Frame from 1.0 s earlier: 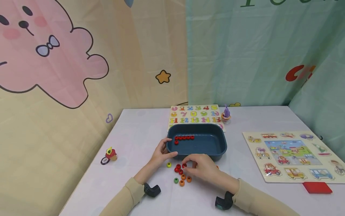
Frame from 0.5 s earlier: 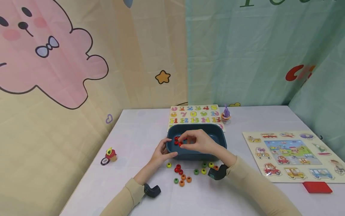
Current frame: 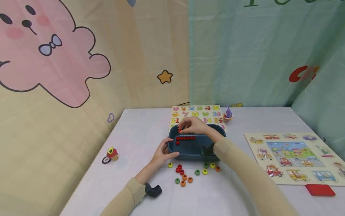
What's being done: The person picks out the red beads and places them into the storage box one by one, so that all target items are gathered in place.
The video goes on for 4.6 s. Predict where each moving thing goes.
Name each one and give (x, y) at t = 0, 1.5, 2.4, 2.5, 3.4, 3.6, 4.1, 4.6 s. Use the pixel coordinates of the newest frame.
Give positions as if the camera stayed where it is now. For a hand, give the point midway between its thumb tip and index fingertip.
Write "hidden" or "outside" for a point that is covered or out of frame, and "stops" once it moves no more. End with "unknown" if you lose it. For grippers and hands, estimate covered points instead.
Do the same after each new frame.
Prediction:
red bead: (179, 131) (182, 142) stops
red bead: (182, 172) (182, 172) (182, 172) (182, 172) (182, 172) (182, 170) (180, 168) (185, 140)
right hand: (178, 131) (180, 135) (179, 170) (179, 171) (177, 170) (177, 172) (177, 169) (183, 140)

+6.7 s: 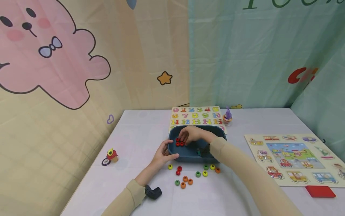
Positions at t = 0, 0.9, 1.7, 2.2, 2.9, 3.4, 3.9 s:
red bead: (178, 173) (178, 173) (178, 173) (179, 174) (186, 154) (191, 128) (189, 137)
right hand: (181, 142) (175, 161) (175, 176) (176, 177) (183, 157) (189, 130) (188, 137)

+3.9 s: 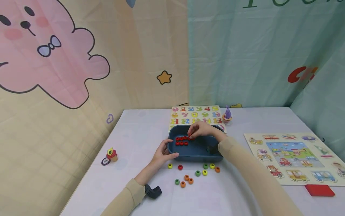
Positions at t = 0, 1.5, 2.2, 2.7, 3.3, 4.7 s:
red bead: (189, 136) hidden (190, 143) stops
red bead: (180, 167) (180, 167) (180, 167) (180, 168) (180, 169) (192, 129)
right hand: (188, 136) (186, 143) (178, 168) (178, 170) (178, 171) (192, 131)

